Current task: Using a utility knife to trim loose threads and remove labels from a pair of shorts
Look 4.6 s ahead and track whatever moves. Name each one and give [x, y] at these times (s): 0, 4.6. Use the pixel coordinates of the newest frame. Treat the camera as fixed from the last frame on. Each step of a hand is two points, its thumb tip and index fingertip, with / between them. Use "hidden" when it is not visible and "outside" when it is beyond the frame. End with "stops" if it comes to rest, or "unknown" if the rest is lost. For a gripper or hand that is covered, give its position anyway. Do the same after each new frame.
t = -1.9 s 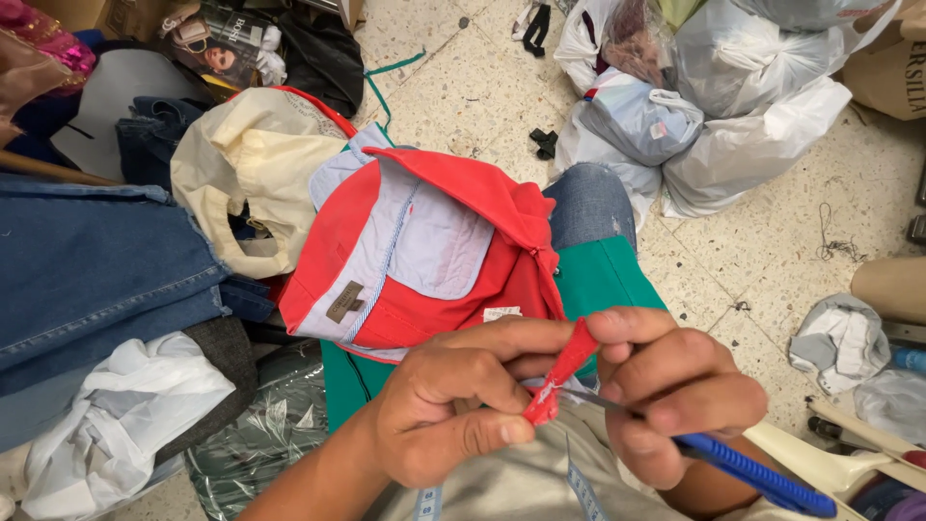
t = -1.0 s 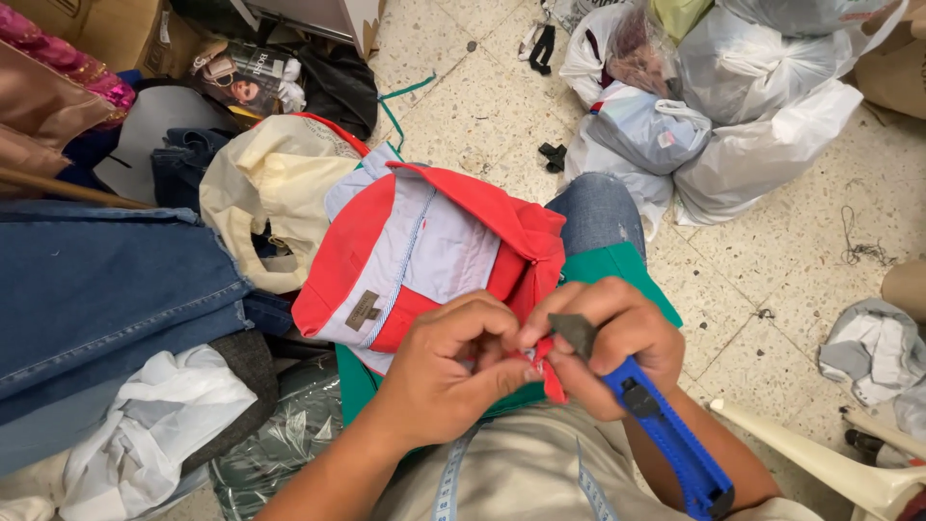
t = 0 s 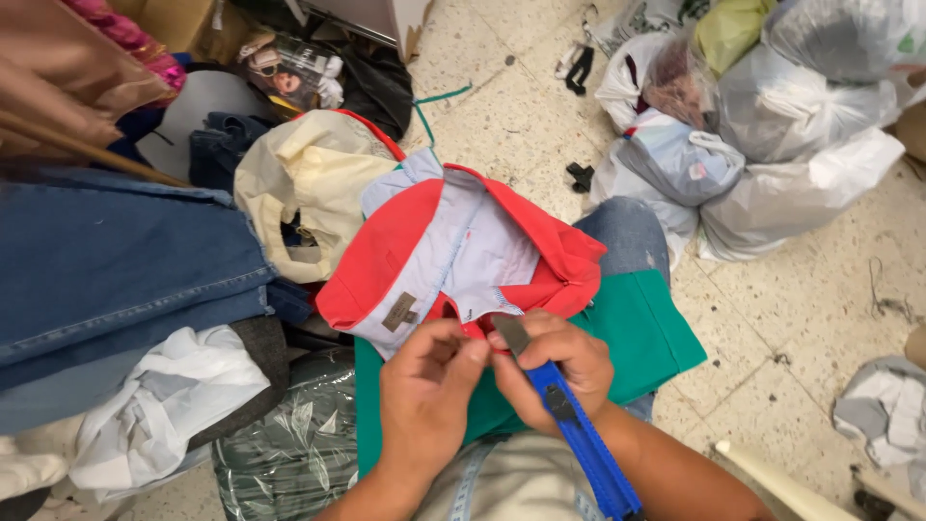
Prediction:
red shorts with light blue lining: [456, 258] [536, 230]
blue utility knife: [570, 420] [677, 354]
left hand: [479, 344]/[475, 338] [479, 254]/[480, 255]
right hand: [494, 353]/[521, 360] [601, 273]/[611, 292]

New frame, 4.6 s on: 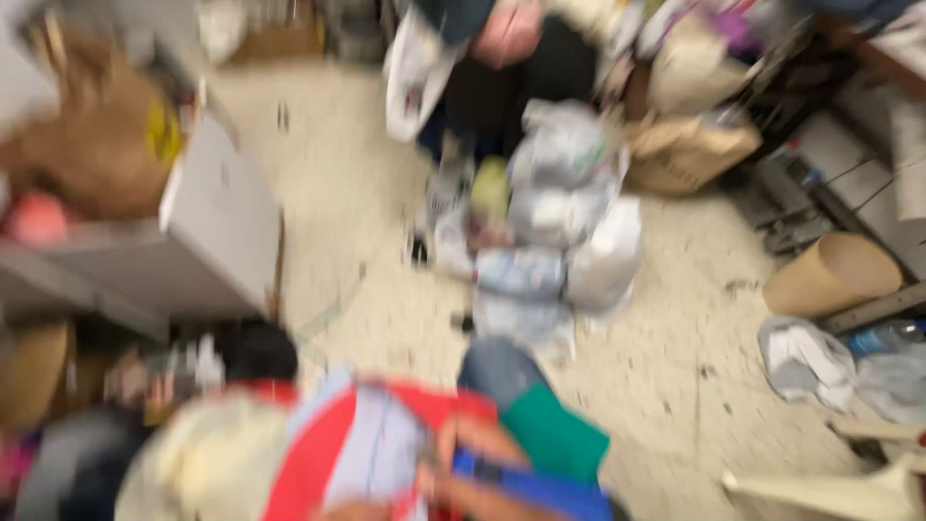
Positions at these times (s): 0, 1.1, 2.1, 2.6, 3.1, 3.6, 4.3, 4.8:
red shorts with light blue lining: [379, 452] [322, 504] stops
blue utility knife: [524, 485] [498, 516] outside outside outside outside outside outside
left hand: [350, 499]/[354, 499] outside outside outside outside outside outside outside
right hand: [431, 459]/[452, 466] outside/[443, 503] outside outside outside outside outside outside

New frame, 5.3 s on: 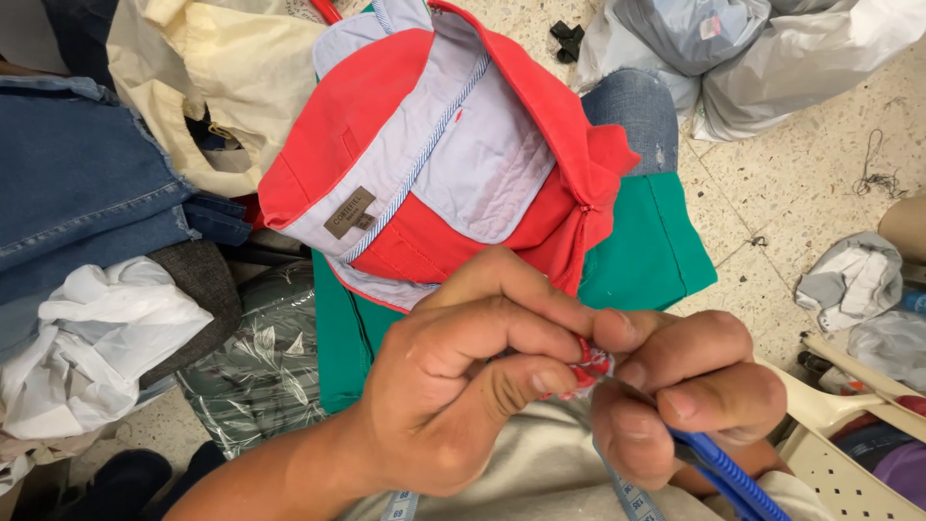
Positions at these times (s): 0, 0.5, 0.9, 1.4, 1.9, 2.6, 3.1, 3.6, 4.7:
red shorts with light blue lining: [449, 162] [450, 163] [451, 161] [450, 163] [456, 159] [471, 157] [460, 168] [457, 169] [449, 167]
blue utility knife: [706, 456] [737, 477] [715, 469] [699, 459] [698, 452] [742, 405] [718, 395] [702, 425] [744, 420]
left hand: [560, 367]/[581, 365] [563, 383]/[592, 376] [558, 378]/[587, 373] [555, 357]/[580, 351] [559, 352]/[577, 349] [544, 323]/[570, 321] [537, 328]/[519, 320] [502, 317]/[507, 310] [520, 332]/[522, 333]
right hand: [641, 415]/[681, 408] [687, 449]/[713, 433] [663, 430]/[694, 428] [630, 409]/[667, 403] [625, 398]/[661, 398] [614, 345]/[666, 306] [556, 320]/[605, 313] [541, 327]/[590, 327] [565, 328]/[617, 330]

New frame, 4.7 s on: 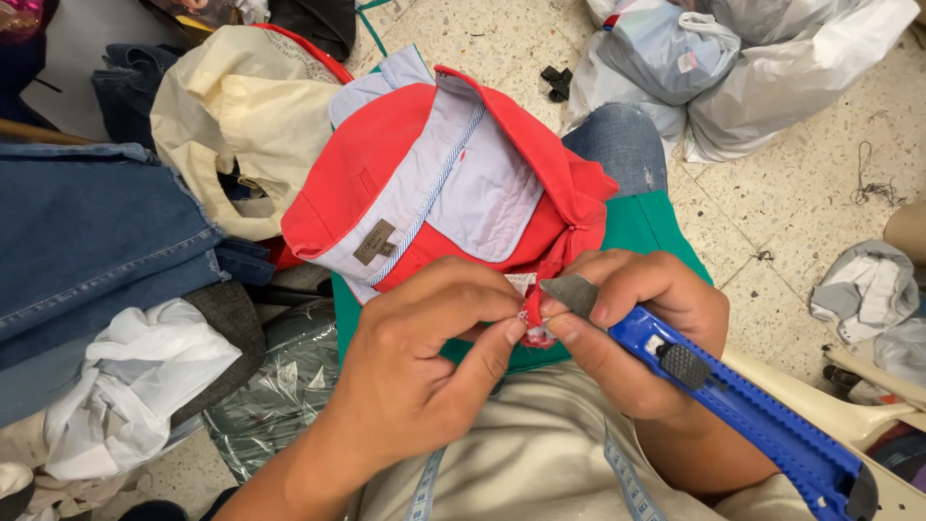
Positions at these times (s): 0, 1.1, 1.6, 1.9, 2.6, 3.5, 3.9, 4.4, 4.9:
red shorts with light blue lining: [449, 191] [465, 183] [468, 183] [471, 182] [476, 177] [467, 182] [462, 186] [459, 182] [467, 186]
blue utility knife: [716, 388] [694, 450] [694, 438] [670, 435] [706, 437] [718, 387] [689, 387] [715, 378] [696, 389]
left hand: [516, 322]/[518, 325] [569, 343]/[572, 335] [568, 338]/[567, 334] [573, 336]/[571, 336] [578, 342]/[573, 340] [546, 306]/[549, 307] [553, 298]/[543, 289] [547, 300]/[550, 312] [559, 299]/[559, 282]
right hand: [558, 324]/[601, 320] [623, 399]/[689, 399] [608, 370]/[651, 372] [607, 368]/[644, 372] [643, 380]/[692, 389] [587, 316]/[656, 294] [580, 299]/[625, 301] [579, 314]/[637, 292] [581, 300]/[643, 306]

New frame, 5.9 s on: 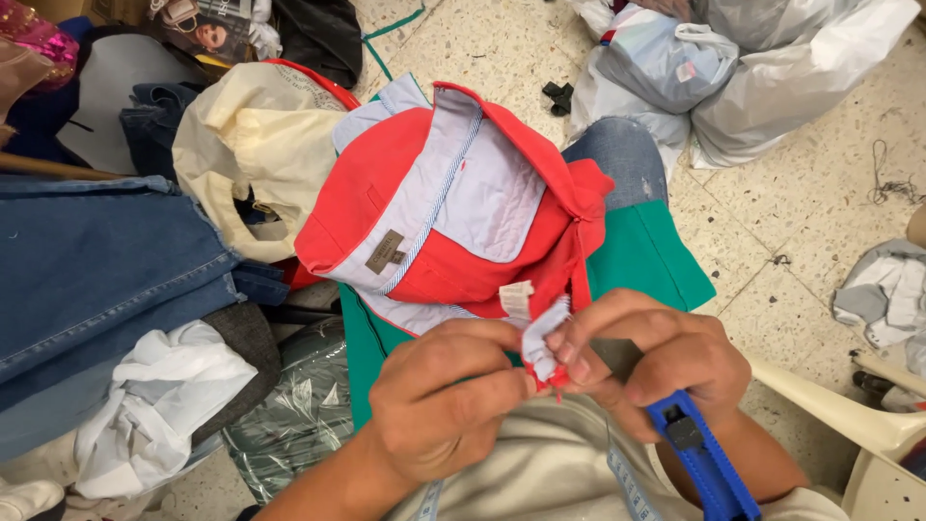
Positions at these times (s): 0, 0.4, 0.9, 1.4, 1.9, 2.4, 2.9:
red shorts with light blue lining: [451, 214] [460, 212] [461, 211] [479, 206] stops
blue utility knife: [692, 441] [674, 445] [703, 412] [729, 504] [688, 431] [681, 437] [714, 437]
left hand: [503, 383]/[532, 382] [533, 364]/[522, 353] [532, 344]/[530, 345] [551, 317]/[558, 326] [555, 328]/[567, 328] [556, 332]/[571, 328] [544, 338]/[552, 345]
right hand: [565, 378]/[637, 393] [553, 399]/[615, 383] [568, 343]/[619, 352] [644, 475]/[634, 457] [618, 379]/[658, 378] [617, 370]/[648, 368] [681, 394]/[711, 379]

